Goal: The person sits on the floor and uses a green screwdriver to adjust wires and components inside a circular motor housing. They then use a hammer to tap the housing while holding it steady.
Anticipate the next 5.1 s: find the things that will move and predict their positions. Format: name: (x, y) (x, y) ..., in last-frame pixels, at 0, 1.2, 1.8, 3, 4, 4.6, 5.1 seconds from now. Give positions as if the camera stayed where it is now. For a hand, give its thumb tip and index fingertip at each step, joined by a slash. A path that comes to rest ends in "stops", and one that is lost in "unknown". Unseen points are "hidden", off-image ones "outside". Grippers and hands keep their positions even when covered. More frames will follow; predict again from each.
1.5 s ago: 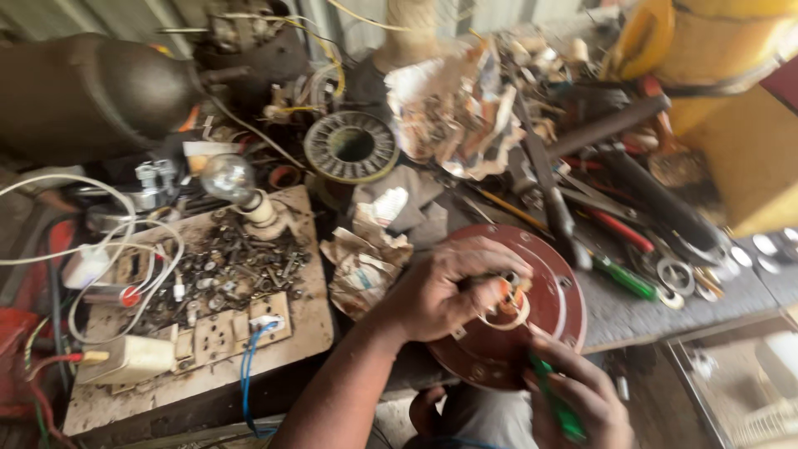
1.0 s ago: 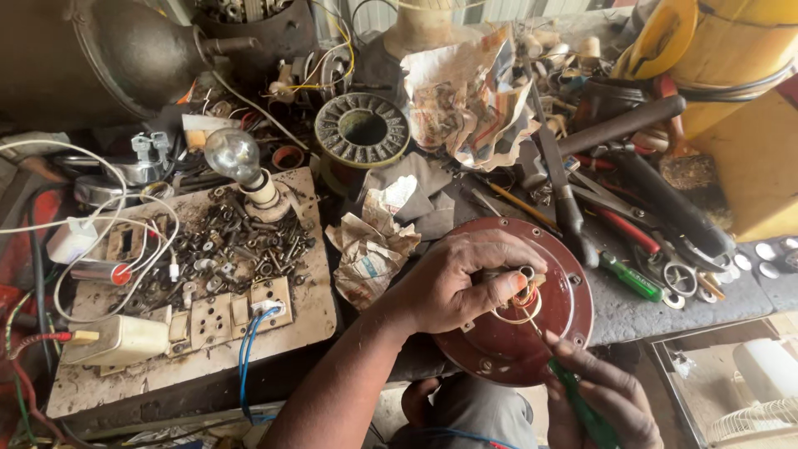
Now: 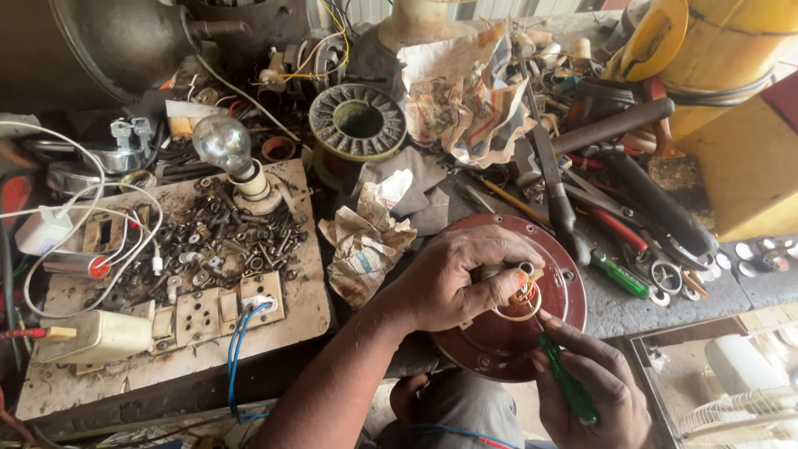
green-handled screwdriver: (561, 370) (569, 387) (555, 392) (571, 367) (599, 342) (600, 334) (596, 340)
left hand: (522, 280)/(538, 268) (520, 268)/(538, 258) (522, 278)/(537, 259) (520, 275)/(532, 256) (510, 244)/(488, 216) (469, 220)/(434, 233) (454, 223)/(448, 223)
right hand: (533, 357)/(573, 358) (542, 377)/(572, 374) (535, 374)/(558, 377) (548, 345)/(570, 343) (567, 342)/(585, 326) (575, 338)/(588, 314) (570, 340)/(582, 323)

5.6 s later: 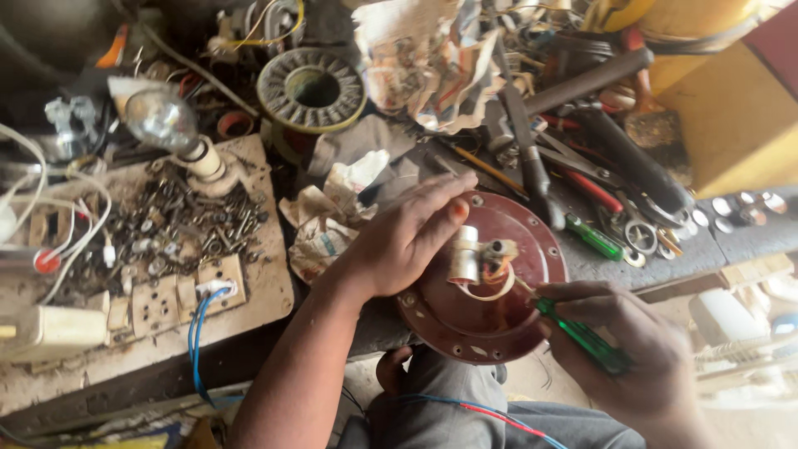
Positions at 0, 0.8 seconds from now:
round maroon motor housing: (481, 277) (503, 257)
green-handled screwdriver: (574, 329) (570, 296)
left hand: (464, 208)/(470, 178) (470, 259)/(471, 235)
right hand: (546, 325)/(565, 310) (552, 313)/(563, 282)

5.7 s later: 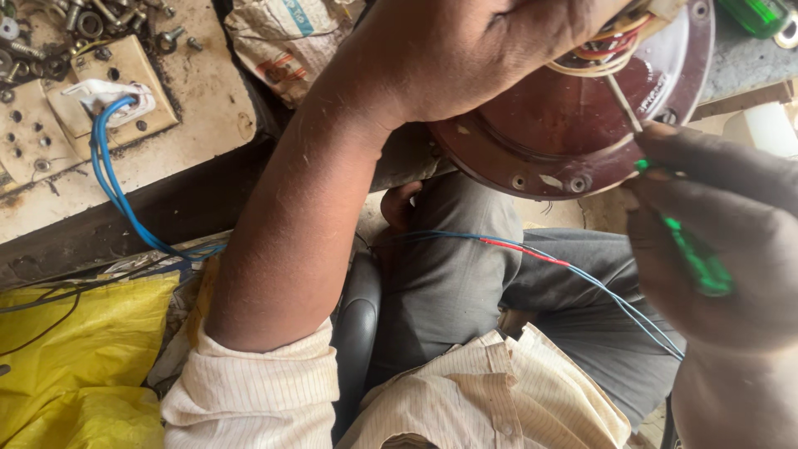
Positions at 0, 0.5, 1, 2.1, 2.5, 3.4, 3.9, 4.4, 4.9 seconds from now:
round maroon motor housing: hidden (574, 80) hidden (656, 70) (684, 57) (587, 117) (562, 142) (509, 181) (562, 134)
green-handled screwdriver: (673, 224) (657, 220) (651, 214) (651, 266) (613, 222) (575, 221) (717, 117) hidden hidden
right hand: (633, 194)/(656, 178) (620, 196)/(640, 186) (618, 180)/(642, 159) (646, 261)/(659, 248) (636, 219)/(623, 202) (606, 225)/(607, 204) (794, 173)/outside (503, 174)/outside (663, 167)/(699, 5)

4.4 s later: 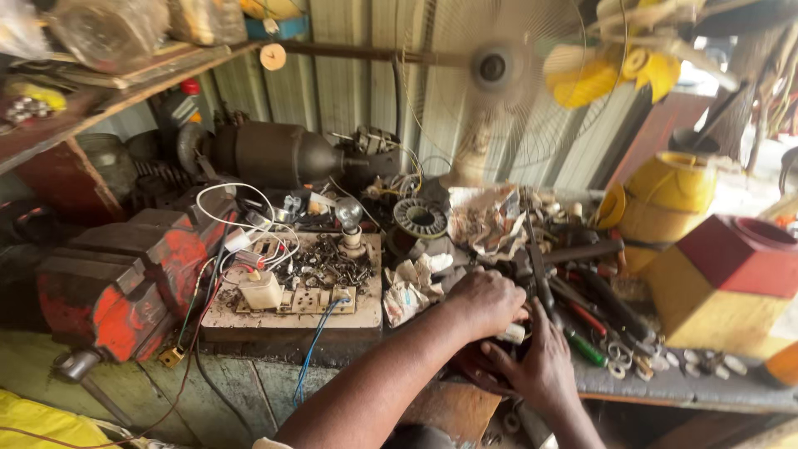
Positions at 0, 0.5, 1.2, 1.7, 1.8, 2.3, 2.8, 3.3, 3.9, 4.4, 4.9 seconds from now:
round maroon motor housing: (489, 355) (508, 340) (504, 340) (517, 330) (516, 328) (527, 330) stops
left hand: (525, 319)/(508, 307) (533, 308)/(509, 302) (520, 305)/(514, 301) (534, 300)/(507, 301) (530, 302)/(503, 297) (526, 308)/(515, 296) (534, 299)/(502, 301) stops
right hand: (485, 349)/(537, 298) (543, 354)/(550, 311) (536, 359)/(544, 310) (540, 353)/(550, 305) (539, 352)/(549, 304) (544, 356)/(557, 307) (543, 349)/(551, 306) stops

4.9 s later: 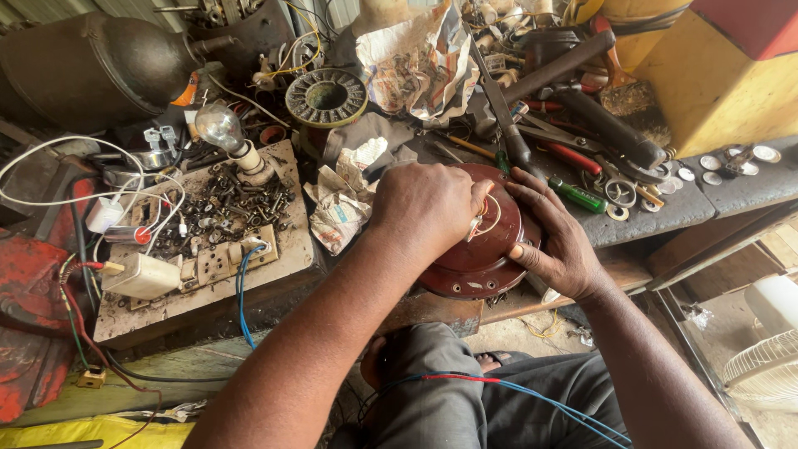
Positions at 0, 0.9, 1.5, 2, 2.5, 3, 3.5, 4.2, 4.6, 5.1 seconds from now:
round maroon motor housing: (479, 233) (481, 234) (480, 234) (478, 240) (476, 244) (475, 245) (475, 241) (472, 240) (475, 247) (459, 237)
left hand: (490, 186)/(452, 201) (489, 186)/(452, 198) (492, 187)/(453, 201) (485, 203)/(461, 188) (496, 202)/(455, 201) (482, 212)/(469, 192) (496, 198)/(458, 195) (484, 193)/(458, 197) (485, 194)/(457, 188) (408, 232)/(408, 193)
right hand: (507, 256)/(510, 186) (506, 253)/(511, 186) (506, 252)/(510, 187) (517, 263)/(511, 196) (514, 266)/(509, 200) (513, 265)/(506, 201) (512, 261)/(507, 200) (509, 260)/(505, 198) (512, 258)/(507, 201) (521, 234)/(512, 191)

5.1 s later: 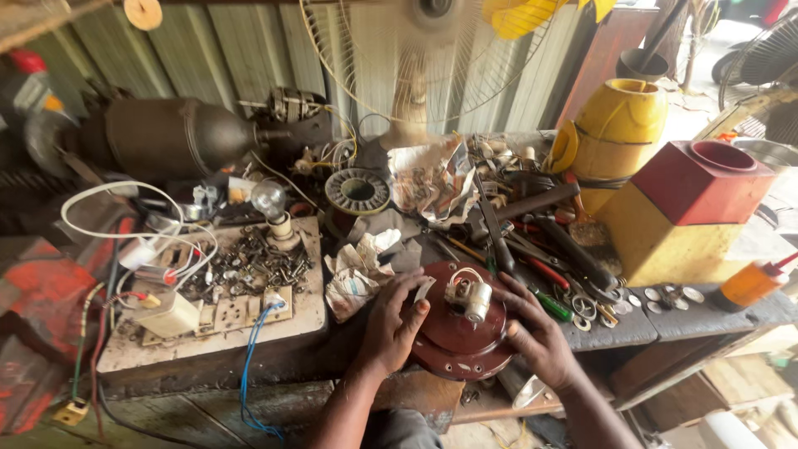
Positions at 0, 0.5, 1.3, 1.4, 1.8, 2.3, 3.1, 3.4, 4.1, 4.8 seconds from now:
claw hammer with black grip: (571, 251) (565, 244) (657, 213) (645, 245) (541, 287) (542, 286) (539, 280) (542, 279) stops
left hand: (425, 306)/(423, 278) (425, 303)/(421, 277) (423, 299)/(419, 276) (424, 302)/(419, 277) (435, 311)/(438, 286) stops
right hand: (509, 326)/(503, 291) (569, 263)/(577, 244) (664, 255)/(670, 248) (649, 303)/(641, 282) (573, 341)/(563, 277) (567, 332)/(556, 272) (563, 328)/(552, 269) (565, 329)/(555, 270) (576, 329)/(567, 266) (571, 328)/(565, 269)

